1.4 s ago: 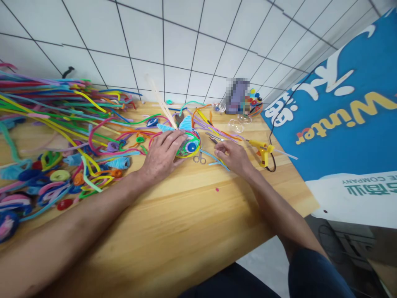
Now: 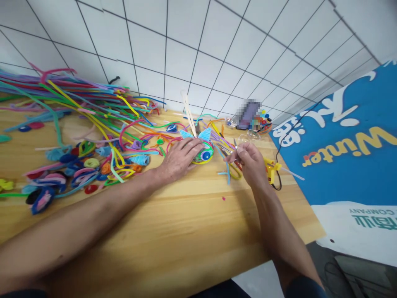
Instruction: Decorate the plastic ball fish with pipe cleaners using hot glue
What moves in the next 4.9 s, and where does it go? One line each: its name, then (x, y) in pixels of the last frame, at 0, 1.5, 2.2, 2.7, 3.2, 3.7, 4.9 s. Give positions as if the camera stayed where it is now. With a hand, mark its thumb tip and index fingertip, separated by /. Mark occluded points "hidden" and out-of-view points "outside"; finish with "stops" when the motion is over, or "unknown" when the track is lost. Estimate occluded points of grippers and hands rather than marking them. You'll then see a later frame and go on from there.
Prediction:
small metal scissors: (236, 152) (224, 147) (222, 148) (222, 149) (221, 149) (222, 150) (219, 154)
left hand: (195, 160)/(204, 146) (197, 163)/(204, 150) (197, 163)/(204, 150) (198, 163)/(205, 149) (194, 163)/(205, 150) (195, 163)/(205, 149) (198, 151)/(193, 144)
right hand: (234, 149)/(237, 153) (217, 149)/(215, 150) (215, 149)/(213, 151) (213, 151)/(212, 153) (213, 151)/(211, 154) (212, 151)/(211, 153) (210, 154)/(208, 157)

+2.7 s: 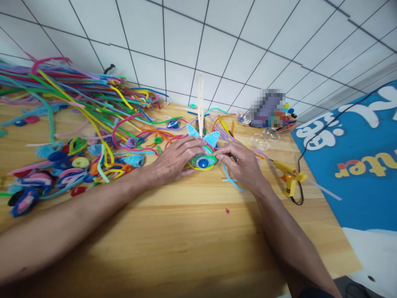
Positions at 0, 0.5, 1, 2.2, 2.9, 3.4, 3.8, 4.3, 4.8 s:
small metal scissors: (227, 154) (226, 155) (227, 155) (223, 161) (223, 161) (223, 160) (223, 160) (220, 161) (219, 163)
left hand: (198, 167)/(206, 153) (195, 167)/(207, 154) (196, 167)/(207, 152) (198, 154)/(193, 145) (195, 148)/(193, 144) (196, 152)/(193, 144) (196, 152)/(192, 144) (198, 152)/(194, 146) (199, 154)/(195, 148)
right hand: (217, 155)/(215, 158) (216, 155)/(213, 158) (216, 155)/(214, 158) (213, 159)/(210, 162) (213, 160)/(210, 162) (213, 159)/(210, 162) (213, 159)/(210, 162) (209, 161)/(207, 156) (212, 159)/(209, 161)

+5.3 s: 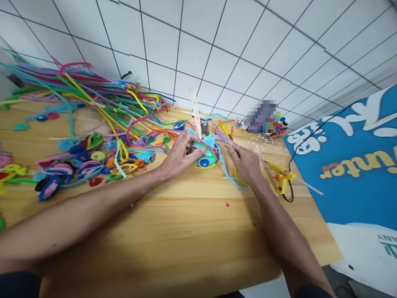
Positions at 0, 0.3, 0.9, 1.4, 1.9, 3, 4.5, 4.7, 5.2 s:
plastic ball fish with blue fins and eyes: (204, 153) (203, 153) (207, 155) (212, 155) (213, 154) (209, 155) stops
small metal scissors: (231, 147) (232, 159) (225, 175) (225, 175) (225, 175) hidden hidden hidden hidden
left hand: (204, 150)/(200, 146) (204, 152)/(199, 146) (197, 143)/(197, 147) (199, 143)/(200, 147) (201, 147)/(201, 146) (200, 149)/(197, 146) (202, 144)/(192, 148) (195, 134)/(189, 145) (196, 136)/(187, 145)
right hand: (230, 151)/(231, 156) (224, 159)/(226, 154) (215, 155)/(218, 144) (223, 154)/(220, 144) (223, 154)/(221, 145) (219, 155)/(218, 145) (218, 153)/(215, 146) stops

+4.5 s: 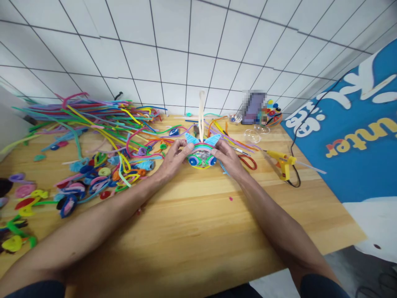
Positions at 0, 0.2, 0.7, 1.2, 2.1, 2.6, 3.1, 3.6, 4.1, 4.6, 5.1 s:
plastic ball fish with blue fins and eyes: (202, 156) (203, 154) (203, 154) (203, 154) (201, 150) (203, 148) (202, 142) (204, 141) stops
left hand: (194, 144)/(186, 150) (185, 137)/(183, 148) (186, 139)/(181, 148) (183, 139)/(177, 136) (203, 164)/(191, 140) (203, 160)/(192, 137) (200, 157)/(190, 136) (203, 154)/(191, 133) (206, 153)/(191, 132) (203, 152)/(189, 131) (198, 157)/(193, 139)
right hand: (210, 151)/(208, 144) (212, 149)/(209, 144) (212, 149)/(210, 145) (212, 149)/(210, 144) (232, 165)/(230, 167) (208, 162)/(210, 140) (208, 155)/(211, 136) (207, 152)/(210, 132) (206, 154)/(209, 134) (205, 154)/(209, 134) (234, 143)/(231, 143)

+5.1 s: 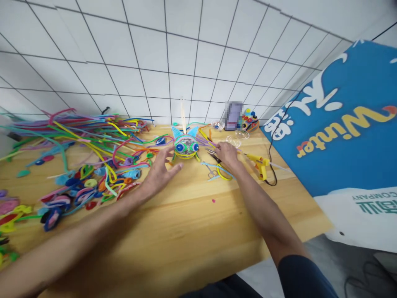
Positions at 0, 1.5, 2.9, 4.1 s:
short yellow pipe cleaner: hidden (192, 183) (191, 139) hidden
left hand: (181, 163)/(176, 147) (188, 184)/(191, 188) (186, 180)/(189, 181) (186, 181)/(189, 184)
right hand: (217, 148)/(215, 149) (197, 182)/(196, 186) (197, 140)/(193, 139) (217, 148)/(214, 148)

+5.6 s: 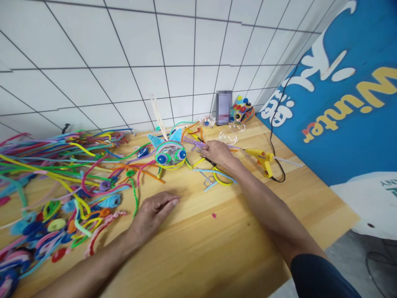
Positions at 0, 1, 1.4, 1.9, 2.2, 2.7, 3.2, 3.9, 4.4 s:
short light purple pipe cleaner: (198, 145) (171, 196) (176, 194) (175, 201) (179, 202) (180, 196) (195, 176) (169, 145) (164, 146)
left hand: (177, 201)/(181, 201) (170, 199)/(175, 201) (170, 201)/(177, 206) (174, 209)/(180, 208) (172, 210)/(179, 212) (172, 201)/(175, 207) (163, 200)/(161, 212) (176, 162)/(161, 149) (153, 151)/(156, 153)
right hand: (201, 151)/(205, 153) (170, 191)/(174, 192) (178, 191)/(180, 186) (181, 198)/(182, 198) (188, 196)/(188, 201) (187, 192)/(186, 197) (203, 171)/(204, 176) (177, 141)/(176, 144) (174, 144)/(174, 147)

